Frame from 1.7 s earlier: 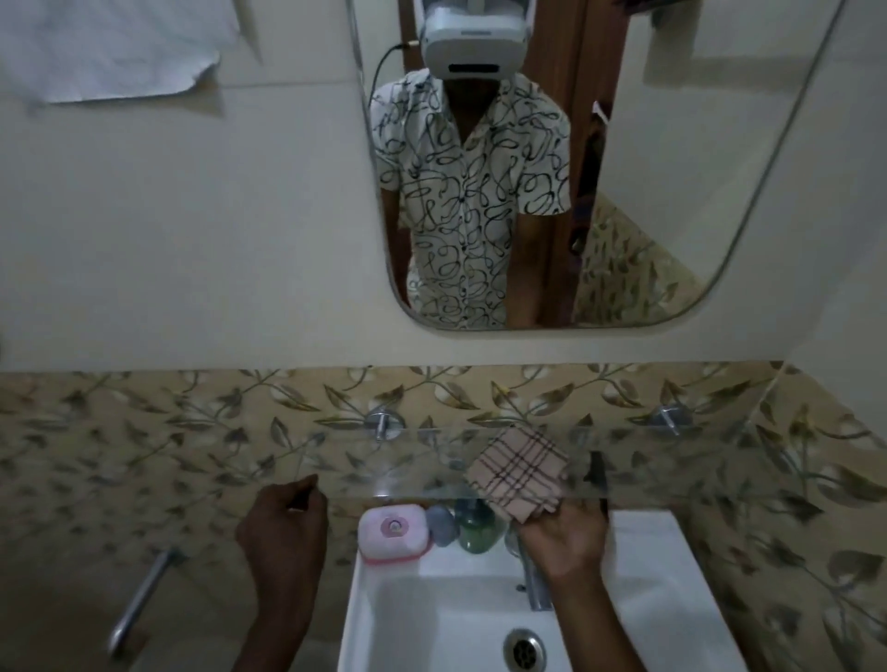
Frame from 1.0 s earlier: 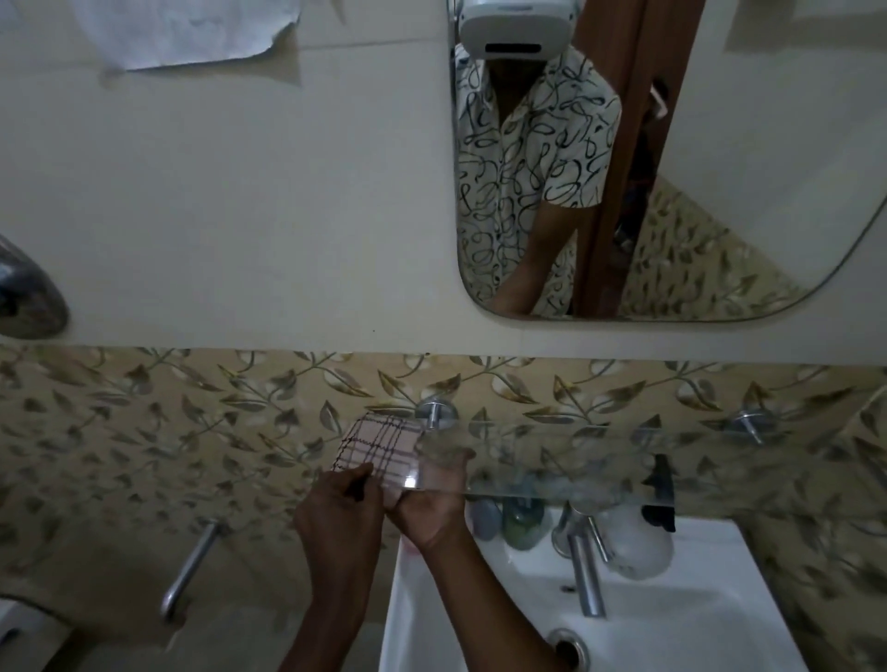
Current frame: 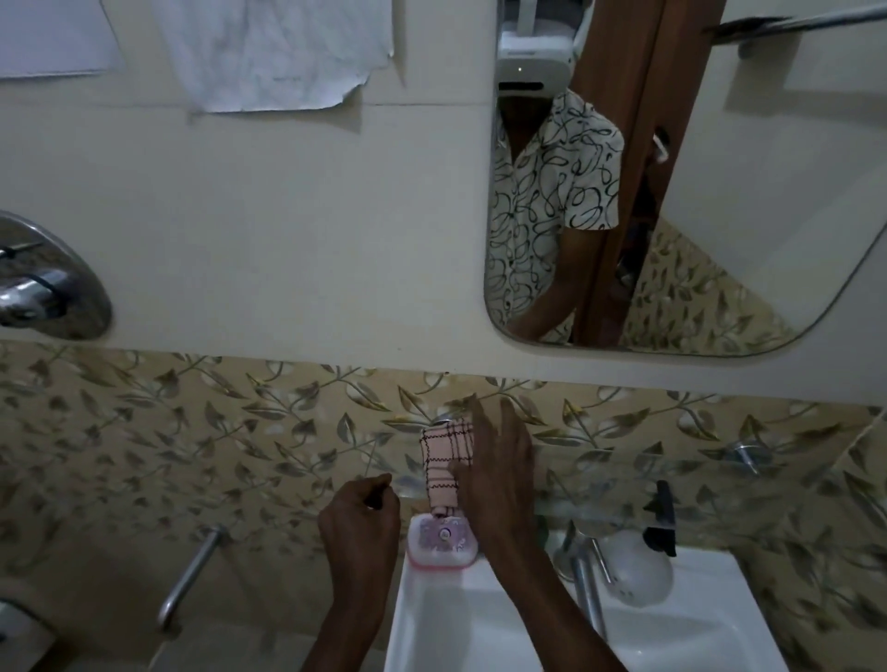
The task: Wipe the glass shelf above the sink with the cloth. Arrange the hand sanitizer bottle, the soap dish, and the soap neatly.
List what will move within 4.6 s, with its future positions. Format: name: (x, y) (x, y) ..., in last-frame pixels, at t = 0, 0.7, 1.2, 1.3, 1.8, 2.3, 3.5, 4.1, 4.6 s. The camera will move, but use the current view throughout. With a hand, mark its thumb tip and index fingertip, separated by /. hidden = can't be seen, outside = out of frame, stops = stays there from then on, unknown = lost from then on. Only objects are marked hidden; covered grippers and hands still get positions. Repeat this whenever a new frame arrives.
pink plaid cloth: (446, 463) (489, 454) (791, 492) (789, 486) outside (625, 502) (757, 662) (695, 576) (704, 577)
right hand: (455, 466)/(477, 405) (495, 481)/(487, 449) (791, 498)/(795, 483) (803, 495)/(795, 464) (871, 607)/outside (682, 516)/(634, 469) (748, 671)/(731, 650) (688, 615)/(678, 557) (688, 643)/(699, 598)

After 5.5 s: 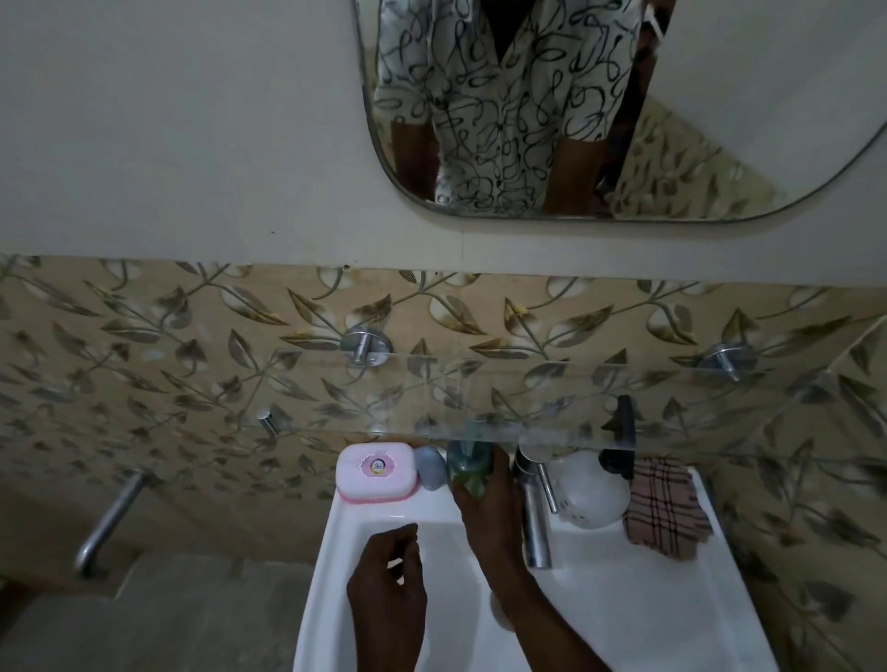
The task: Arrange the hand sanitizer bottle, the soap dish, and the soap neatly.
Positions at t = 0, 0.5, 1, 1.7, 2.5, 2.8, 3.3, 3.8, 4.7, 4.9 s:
blue-green pump bottle: (470, 464) (514, 518) (519, 335) (499, 340) stops
pink and white soap dish: (377, 471) (377, 471) (377, 471) (377, 471) (376, 472) (366, 470) (436, 528) (614, 371) (597, 382) (597, 382)
left hand: (410, 547)/(418, 529) (436, 548)/(453, 521) (478, 410)/(476, 357) (462, 401)/(459, 354) (335, 483)/(333, 469) (340, 475)/(338, 463) (410, 554)/(389, 530) (576, 412)/(551, 370) (460, 508)/(475, 487) (406, 529)/(412, 507)
right hand: (451, 484)/(483, 443) (485, 574)/(538, 471) (495, 366)/(540, 303) (474, 370)/(535, 307) (404, 514)/(416, 483) (384, 514)/(403, 475) (450, 585)/(461, 534) (635, 406)/(671, 353) (595, 494)/(595, 479) (447, 530)/(459, 496)

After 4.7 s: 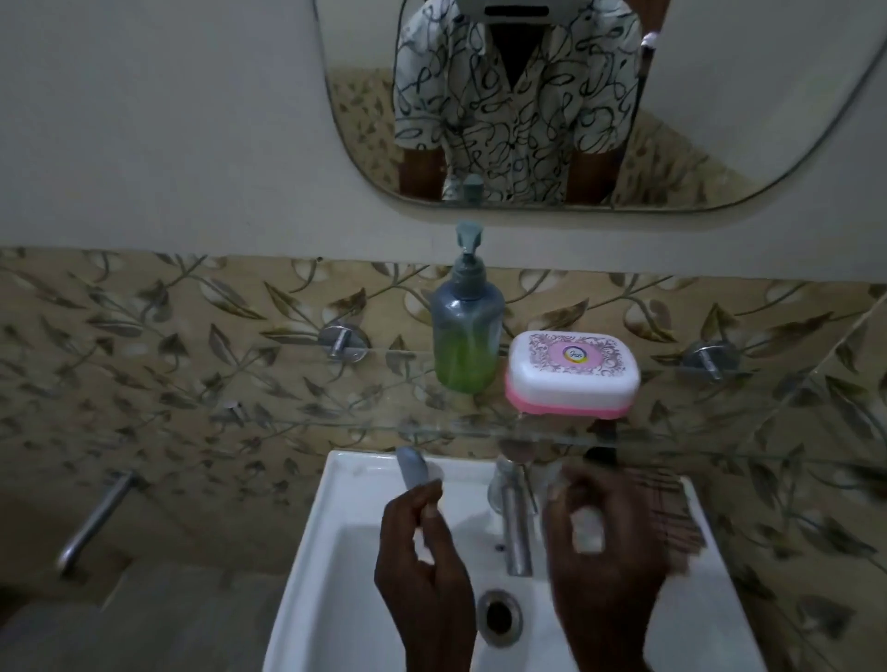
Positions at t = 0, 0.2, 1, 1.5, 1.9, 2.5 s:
small blue soap tube: (413, 466) (413, 466) (489, 519) (727, 337) (710, 355) (679, 344)
left hand: (429, 502)/(445, 481) (382, 529)/(388, 506) (449, 528)/(465, 502) (738, 331)/(739, 299) (719, 344)/(716, 319) (689, 342)/(682, 318)
right hand: (566, 488)/(568, 474) (425, 532)/(439, 498) (475, 543)/(488, 508) (751, 386)/(757, 358) (725, 426)/(713, 403) (680, 377)/(693, 343)

